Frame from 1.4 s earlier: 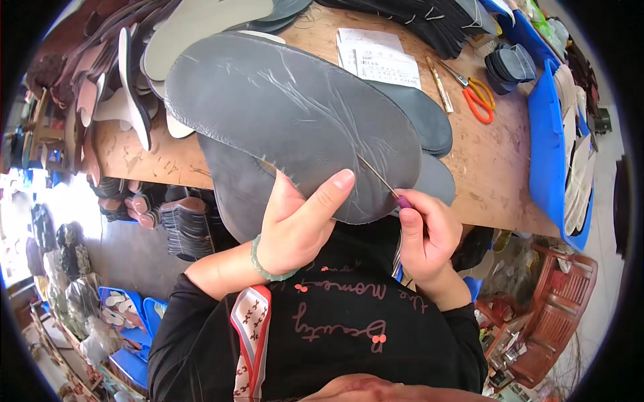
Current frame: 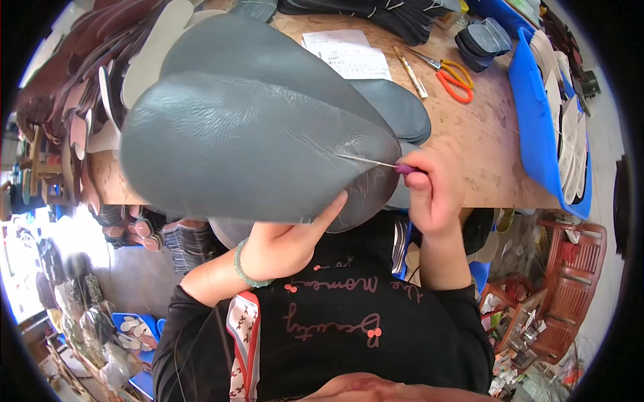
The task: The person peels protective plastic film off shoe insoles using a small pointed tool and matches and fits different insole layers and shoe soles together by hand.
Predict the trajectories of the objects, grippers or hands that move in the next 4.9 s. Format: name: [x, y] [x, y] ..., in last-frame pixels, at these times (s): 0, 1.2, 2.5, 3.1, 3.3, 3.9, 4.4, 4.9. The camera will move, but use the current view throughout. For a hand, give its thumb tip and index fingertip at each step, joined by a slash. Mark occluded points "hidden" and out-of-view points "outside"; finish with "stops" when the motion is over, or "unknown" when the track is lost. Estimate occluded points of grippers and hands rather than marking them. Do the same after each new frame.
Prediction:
purple-handled awl: [387, 166] [433, 114] [381, 165] [366, 136] [389, 125] [457, 170] [408, 187] [439, 226]
bunch of gray insoles: [260, 141] [334, 155] [330, 124] [338, 119] [336, 121] [295, 138] [349, 151] [374, 226]
clear plastic film: [267, 146] [342, 150] [332, 129] [340, 124] [344, 123] [299, 138] [351, 151] [384, 230]
left hand: [337, 206]/[347, 177] [358, 202]/[347, 158] [337, 153]/[314, 153] [341, 154]/[323, 146] [330, 154]/[312, 144] [320, 168]/[307, 141] [370, 190]/[354, 151] [362, 254]/[382, 208]
right hand: [401, 170]/[404, 164] [404, 117]/[412, 114] [363, 163]/[375, 146] [363, 140]/[380, 141] [380, 127]/[398, 129] [443, 179]/[437, 170] [388, 212]/[405, 158] [426, 219]/[419, 215]

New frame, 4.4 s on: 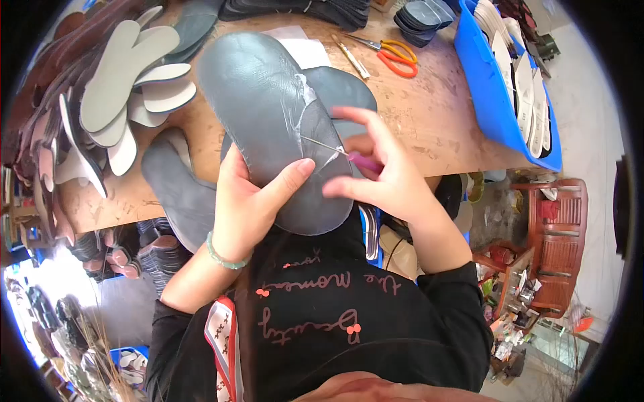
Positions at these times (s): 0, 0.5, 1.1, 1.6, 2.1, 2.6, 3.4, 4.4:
purple-handled awl: [348, 156] [382, 183] [386, 171] [392, 179] [367, 163] [353, 186] [428, 130] [368, 159]
bunch of gray insoles: [282, 131] [315, 195] [338, 164] [329, 138] [320, 123] [299, 125] [285, 120] [281, 125]
clear plastic film: [284, 131] [325, 198] [341, 174] [330, 169] [330, 150] [312, 192] [314, 175] [321, 183]
left hand: [307, 163]/[288, 131] [308, 226]/[320, 177] [328, 181]/[325, 158] [327, 174]/[295, 179] [315, 179]/[291, 184] [318, 175]/[310, 133] [281, 153]/[284, 124] [289, 131]/[298, 102]
right hand: [332, 183]/[340, 129] [370, 181]/[355, 174] [345, 137]/[357, 133] [346, 140]/[362, 136] [322, 144]/[336, 107] [307, 149]/[318, 149] [383, 104]/[363, 116] [325, 140]/[357, 112]

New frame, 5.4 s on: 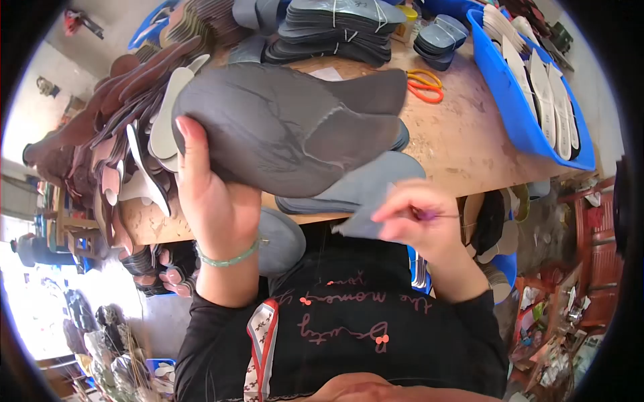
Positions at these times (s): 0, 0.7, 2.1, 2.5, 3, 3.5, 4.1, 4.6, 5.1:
purple-handled awl: [431, 215] [358, 208] [422, 161] [421, 140] [486, 148] [516, 179] [449, 225] [412, 246] [459, 112]
bunch of gray insoles: [287, 129] [290, 142] [258, 130] [267, 121] [268, 126] [292, 145] [227, 148] [247, 151] [396, 112]
clear plastic film: [347, 141] [345, 161] [352, 169] [368, 141] [415, 144] [444, 164] hidden hidden hidden
left hand: [177, 124]/[205, 85] [220, 140]/[243, 107] [227, 146]/[230, 122] [221, 137]/[230, 111] [201, 147]/[192, 120] [187, 156]/[195, 128] [155, 155]/[154, 136] [188, 144]/[195, 129] [368, 105]/[352, 77]
right hand: [378, 228]/[380, 218] [345, 176]/[355, 172] [372, 147]/[381, 164] [404, 125]/[402, 134] [461, 141]/[460, 134] [495, 166]/[500, 176] [403, 239]/[405, 239] [408, 246]/[415, 250] [407, 113]/[402, 91]

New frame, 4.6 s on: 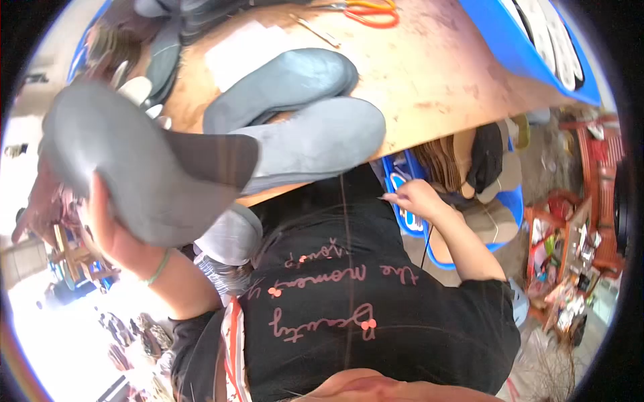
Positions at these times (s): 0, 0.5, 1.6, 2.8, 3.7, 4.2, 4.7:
purple-handled awl: [394, 197] [367, 27] hidden [263, 164] [248, 173] [349, 180] [432, 129]
bunch of gray insoles: [146, 171] [208, 92] [193, 73] [243, 173] [223, 169] stops
gray insole: [231, 233] [231, 233] [231, 233] [211, 213] [237, 197] [231, 215] [274, 194]
left hand: [96, 192]/[99, 171] [201, 83]/[193, 48] [207, 146]/[190, 71] [200, 237]/[207, 235] [185, 239]/[203, 247] [182, 232]/[180, 232] [211, 210]/[204, 200]
right hand: [388, 199]/[400, 201] [259, 67]/[261, 33] outside [262, 190]/[248, 139] [236, 202]/[231, 181] [327, 184]/[299, 176] [384, 108]/[386, 97]

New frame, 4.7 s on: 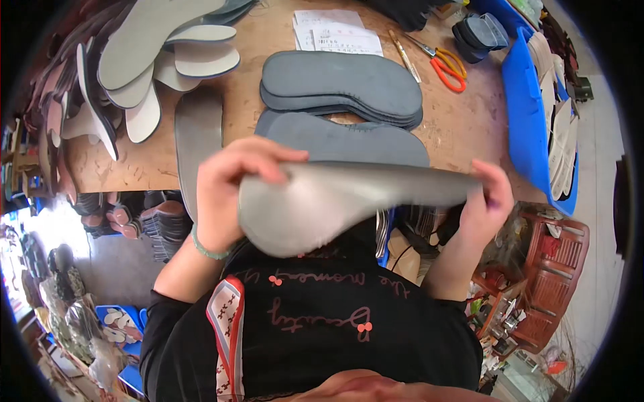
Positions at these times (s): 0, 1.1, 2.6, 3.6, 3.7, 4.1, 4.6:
purple-handled awl: [492, 204] [435, 148] [443, 148] [222, 193] [228, 189] [249, 187] [230, 199]
gray insole: [352, 196] [342, 152] stops
stack of gray insoles: [198, 146] [198, 146] [198, 146] [203, 182] stops
left hand: [290, 186]/[286, 171] [284, 151]/[285, 116] [275, 133]/[271, 103] [193, 213]/[201, 218] [194, 213]/[203, 216] [185, 209]/[202, 212] [203, 220]/[202, 224]
right hand: [469, 173]/[470, 165] [406, 156]/[419, 144] [420, 136]/[432, 125] [208, 239]/[219, 183] [216, 228]/[223, 184] [236, 211]/[231, 172] [217, 249]/[223, 184]

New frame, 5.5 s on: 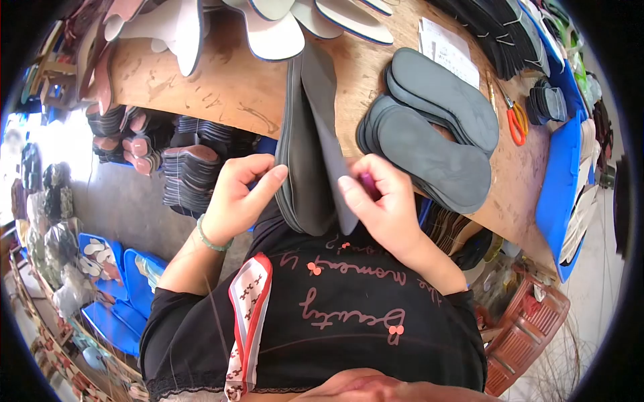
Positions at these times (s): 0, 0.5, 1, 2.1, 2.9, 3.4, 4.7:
purple-handled awl: [366, 181] [333, 189] [342, 184] hidden hidden [500, 98] [363, 176]
stack of gray insoles: [310, 143] [300, 145] [292, 152] [249, 146] [296, 161] [312, 126] [273, 147]
gray insole: hidden hidden [320, 190] [519, 147] [513, 105] [448, 99] [434, 97]
left hand: [285, 172]/[267, 189] [301, 191]/[294, 196] [292, 194]/[288, 200] [219, 181]/[234, 175] [273, 205]/[271, 214] [289, 156]/[299, 157] [307, 195]/[310, 164]
right hand: [340, 186]/[350, 187] [311, 214]/[324, 187] [329, 192]/[336, 187] [580, 150]/[574, 156] [559, 96]/[550, 86] [487, 99]/[484, 97] [335, 186]/[321, 161]

